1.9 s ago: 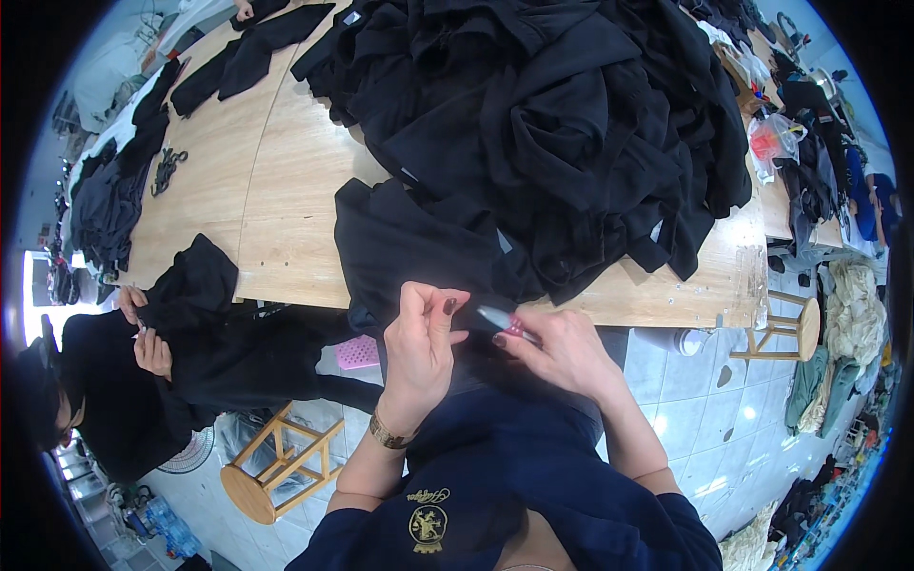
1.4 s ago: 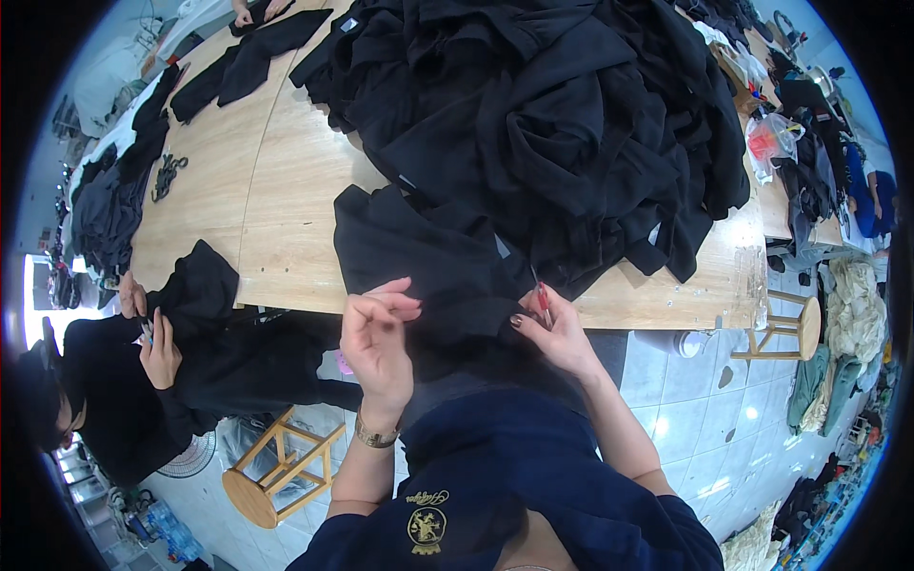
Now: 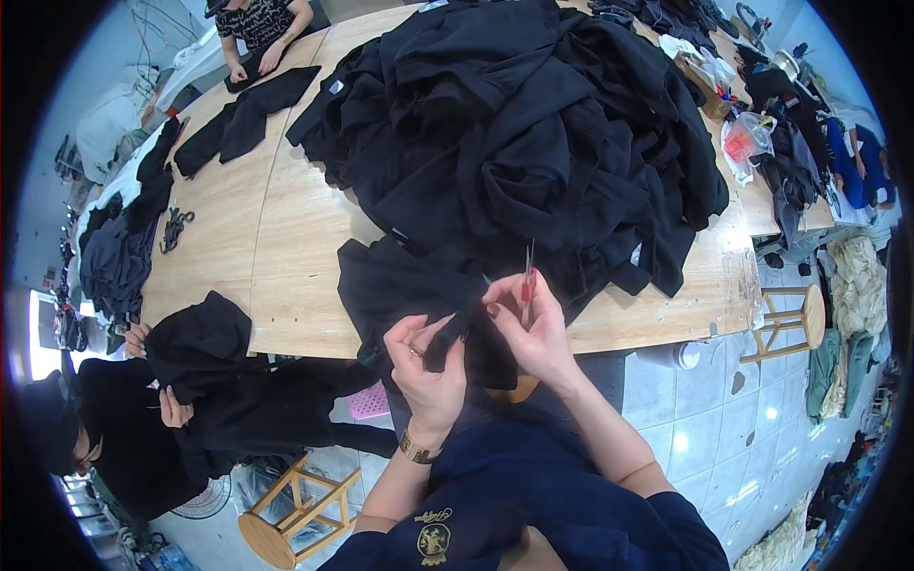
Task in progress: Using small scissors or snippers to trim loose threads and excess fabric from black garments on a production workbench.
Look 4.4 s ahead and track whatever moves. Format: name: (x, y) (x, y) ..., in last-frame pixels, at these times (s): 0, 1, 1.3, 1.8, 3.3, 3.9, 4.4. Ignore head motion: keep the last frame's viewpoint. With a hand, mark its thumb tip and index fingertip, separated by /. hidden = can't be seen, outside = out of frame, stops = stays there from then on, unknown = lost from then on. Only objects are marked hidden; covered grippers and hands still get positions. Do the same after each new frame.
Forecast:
red-handled thread snips: (528, 283) (529, 278) (497, 326) (489, 325) (491, 327) (517, 327) (562, 318)
left hand: (460, 337)/(424, 319) (453, 335)/(438, 319) (444, 340)/(444, 325) (441, 345)/(450, 329) (443, 341)/(448, 327) (414, 287)/(394, 284) (402, 349)/(470, 368)
right hand: (493, 307)/(497, 290) (502, 293)/(511, 299) (488, 336)/(505, 339) (481, 339)/(506, 332) (483, 342)/(510, 335) (490, 352)/(508, 339) (504, 336)/(537, 332)

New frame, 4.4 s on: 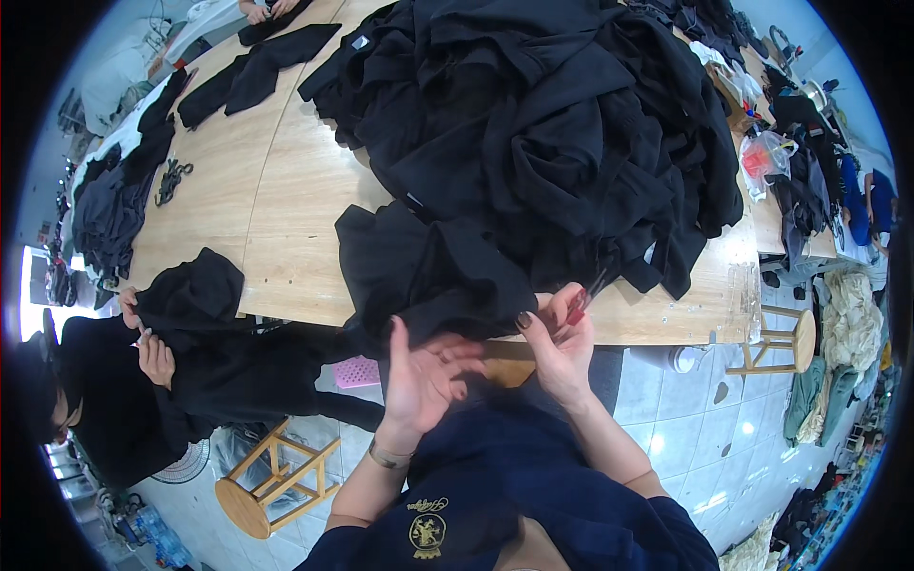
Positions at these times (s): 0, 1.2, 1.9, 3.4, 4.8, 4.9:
red-handled thread snips: (580, 307) (678, 287) (592, 297) (501, 299) (596, 293) (597, 294)
black garment: (433, 278) (437, 277) (441, 285) (405, 267) (439, 280) (440, 281)
left hand: (407, 321)/(476, 347) (394, 307)/(428, 302) (435, 335)/(450, 319) (375, 350)/(361, 337) (342, 264)/(381, 243) (343, 266)/(382, 242)
right hand: (518, 318)/(552, 318) (637, 278)/(653, 293) (557, 295)/(569, 296) (484, 324)/(494, 299) (562, 312)/(575, 292) (561, 314)/(574, 294)

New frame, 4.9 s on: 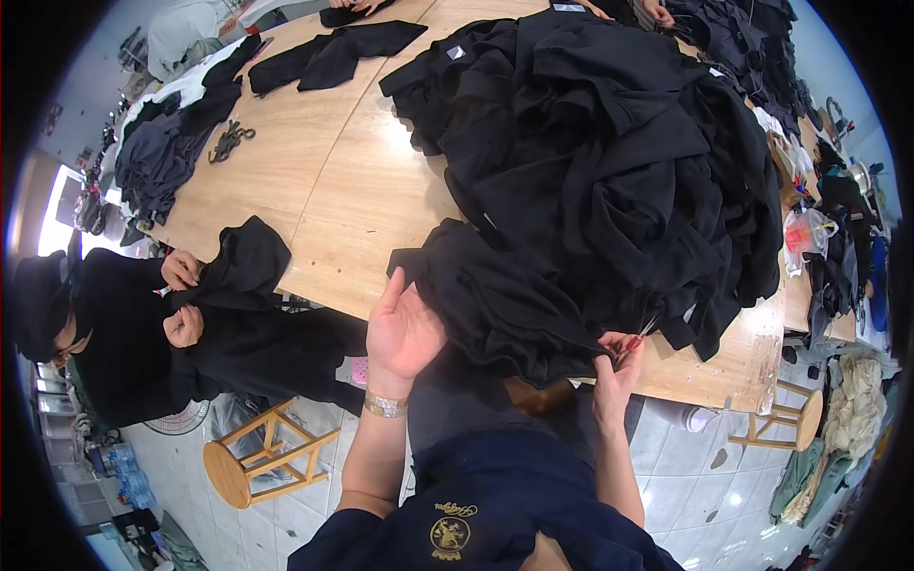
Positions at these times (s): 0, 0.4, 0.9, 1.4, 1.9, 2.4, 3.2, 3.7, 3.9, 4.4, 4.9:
red-handled thread snips: (634, 343) (628, 343) (550, 345) (574, 342) (586, 337) (564, 330) (535, 355) (567, 336) (622, 335) (569, 364) (596, 352)
black garment: (493, 304) (489, 305) (489, 297) (494, 296) (497, 299) (496, 296) (500, 299) (498, 303) (499, 325) (477, 324) (482, 328)
left hand: (402, 270)/(446, 255) (410, 281)/(444, 259) (475, 312)/(481, 285) (500, 340)/(505, 333) (504, 343)/(507, 329) (525, 349)/(525, 343) (508, 334)/(508, 332) (493, 326)/(494, 329) (415, 314)/(425, 317) (418, 358)/(411, 348) (422, 240)/(412, 250)
right hand: (597, 356)/(613, 340) (594, 350)/(610, 340) (520, 357)/(545, 342) (538, 359)/(566, 342) (555, 339)/(574, 335) (543, 343)/(563, 330) (533, 366)/(550, 368) (561, 348)/(569, 347) (599, 337)/(607, 341) (554, 367)/(574, 366) (571, 344)/(584, 344)

